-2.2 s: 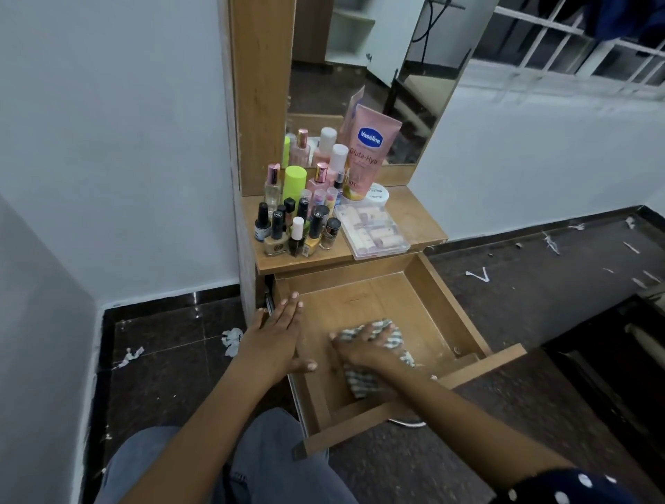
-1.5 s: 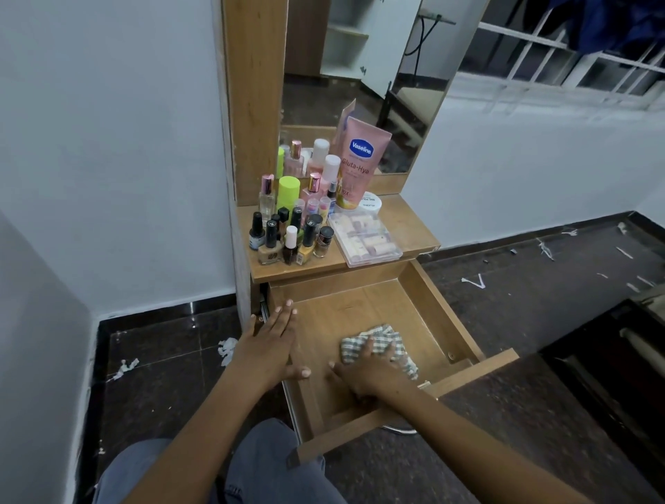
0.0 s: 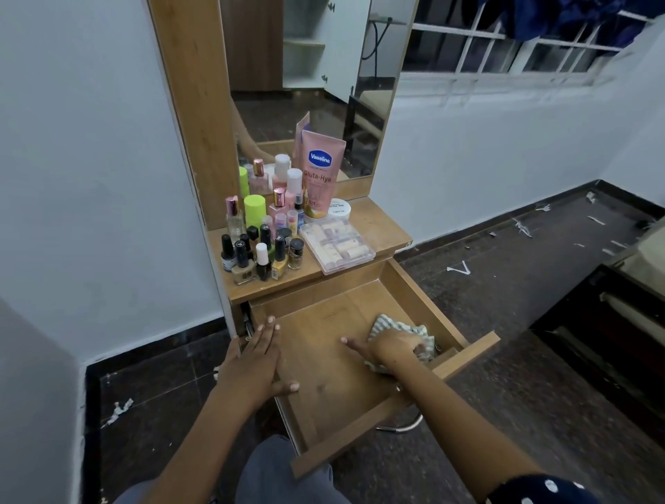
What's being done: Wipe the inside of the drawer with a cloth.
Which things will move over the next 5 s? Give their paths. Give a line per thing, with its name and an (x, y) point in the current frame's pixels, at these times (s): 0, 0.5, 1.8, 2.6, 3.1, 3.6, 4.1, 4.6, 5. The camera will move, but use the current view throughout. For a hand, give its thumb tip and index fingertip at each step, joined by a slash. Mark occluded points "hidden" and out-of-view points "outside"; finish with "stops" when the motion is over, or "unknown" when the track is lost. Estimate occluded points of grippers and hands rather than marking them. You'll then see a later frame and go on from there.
green checkered cloth: (401, 339) (367, 335) (404, 336) (403, 336) (378, 346) (399, 334) (400, 328) stops
right hand: (343, 340)/(395, 338) (335, 349)/(360, 323) (353, 345)/(411, 332) (358, 340)/(408, 327) (331, 356)/(385, 338) (343, 344)/(391, 336) (349, 329)/(393, 313) (382, 349)/(392, 319) (391, 334)/(382, 329)

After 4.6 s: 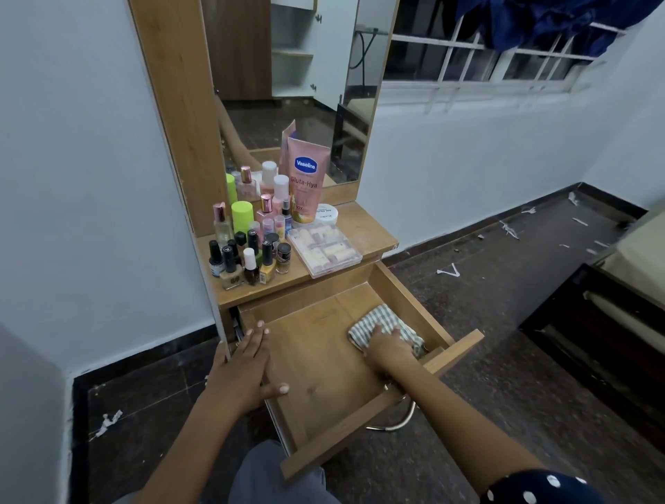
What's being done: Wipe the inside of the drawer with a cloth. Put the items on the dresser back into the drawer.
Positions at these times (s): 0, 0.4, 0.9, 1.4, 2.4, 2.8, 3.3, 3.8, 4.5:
green checkered cloth: (384, 329) (386, 326) (394, 295) (377, 206) (371, 229) stops
clear plastic box of press-on nails: (324, 248) (324, 248) (324, 248) (324, 248) (315, 243) (316, 246) (349, 306) (364, 311) (371, 310)
right hand: (372, 350)/(381, 321) (380, 335)/(372, 330) (407, 289)/(406, 300) (391, 215)/(386, 214) (295, 263)/(324, 245) (296, 268)/(329, 240) (344, 331)/(359, 302) (345, 327)/(348, 298) (347, 326)/(337, 299)

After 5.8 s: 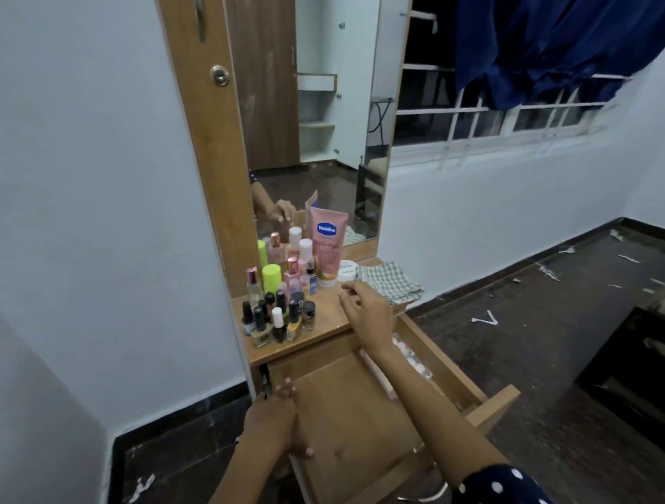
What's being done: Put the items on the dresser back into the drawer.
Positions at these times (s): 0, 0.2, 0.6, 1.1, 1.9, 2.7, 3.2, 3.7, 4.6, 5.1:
pink Vaseline tube: (327, 245) (327, 245) (325, 245) (325, 246) (377, 356) (394, 432) (411, 418) (420, 415) stops
left hand: (311, 448)/(294, 375) (312, 447)/(293, 375) (311, 447)/(293, 374) (312, 445)/(291, 372) (381, 396)/(340, 335) (324, 419)/(327, 389) (309, 429)/(301, 387) (307, 424)/(300, 384) (259, 348)/(248, 328) (261, 346)/(253, 339)
right hand: (342, 290)/(344, 288) (332, 259)/(342, 253) (325, 244)/(341, 225) (327, 236)/(339, 214) (407, 339)/(408, 335) (393, 426)/(382, 414) (389, 422)/(384, 411) (355, 419)/(344, 395) (286, 335)/(280, 322) (277, 333)/(275, 319)

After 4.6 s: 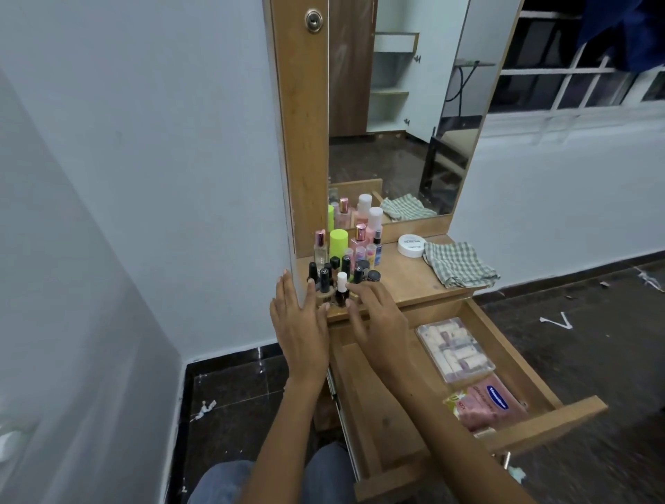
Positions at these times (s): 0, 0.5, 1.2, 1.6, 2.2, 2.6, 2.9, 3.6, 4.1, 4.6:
beige nail polish with black cap: (324, 286) (323, 297) (365, 346) (350, 349) stops
pale blue nail polish with black cap: (313, 276) (313, 276) (313, 276) (313, 276) (313, 276) (313, 281) (316, 309) (371, 346) (356, 351) (356, 351)
left hand: (322, 308)/(314, 287) (325, 307)/(318, 299) (324, 337)/(317, 317) (319, 339)/(313, 320) (314, 307)/(305, 289) (318, 288)/(306, 272) (323, 315)/(314, 303) (327, 338)/(326, 322) (330, 313)/(326, 291) (334, 295)/(332, 286)
right hand: (352, 300)/(347, 286) (345, 295)/(344, 282) (362, 341)/(362, 333) (351, 348)/(347, 345) (362, 344)/(354, 335) (364, 330)/(361, 323) (344, 333)/(351, 316) (367, 346)/(370, 341) (377, 338)/(375, 330) (363, 325)/(370, 317)

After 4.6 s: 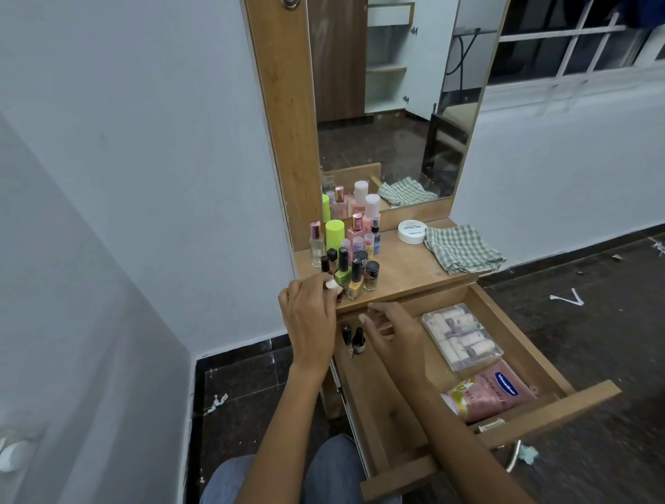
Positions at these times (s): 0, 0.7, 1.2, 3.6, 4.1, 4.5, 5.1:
dark nail polish with white cap: (335, 290) (381, 335) (371, 335) stops
dark brown nail polish with black cap: (325, 268) (325, 268) (325, 268) (382, 334) stops
yellow nail polish with black cap: (354, 281) (354, 281) (354, 281) (358, 282) (364, 337) (380, 349) (355, 354)
left hand: (332, 289)/(329, 280) (331, 316)/(328, 302) (325, 302)/(320, 280) (366, 290)/(350, 284) (365, 348)/(359, 336) (356, 372)/(352, 339) (351, 372)/(348, 340)
right hand: (364, 318)/(370, 309) (384, 337)/(386, 337) (397, 333)/(388, 317) (394, 324)/(385, 313) (370, 347)/(365, 326) (375, 355)/(379, 353) (364, 354)/(361, 355)

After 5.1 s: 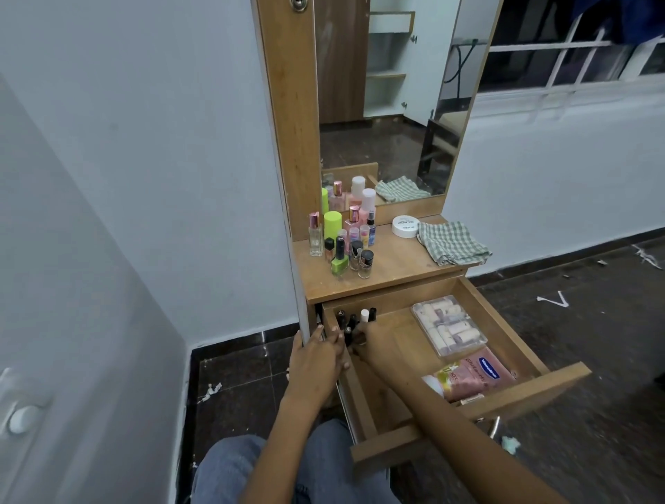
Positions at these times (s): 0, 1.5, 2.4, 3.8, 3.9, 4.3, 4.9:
glitter nail polish with dark cap: (366, 264) (362, 337) stops
clear nail polish with dark gray cap: (355, 255) (355, 255) (355, 254) (373, 333) stops
right hand: (357, 338)/(354, 339) (364, 343)/(365, 337) (350, 264)/(355, 240) (375, 339)/(369, 325) (377, 336)/(370, 325) (375, 342)/(372, 325) (351, 263)/(362, 254)

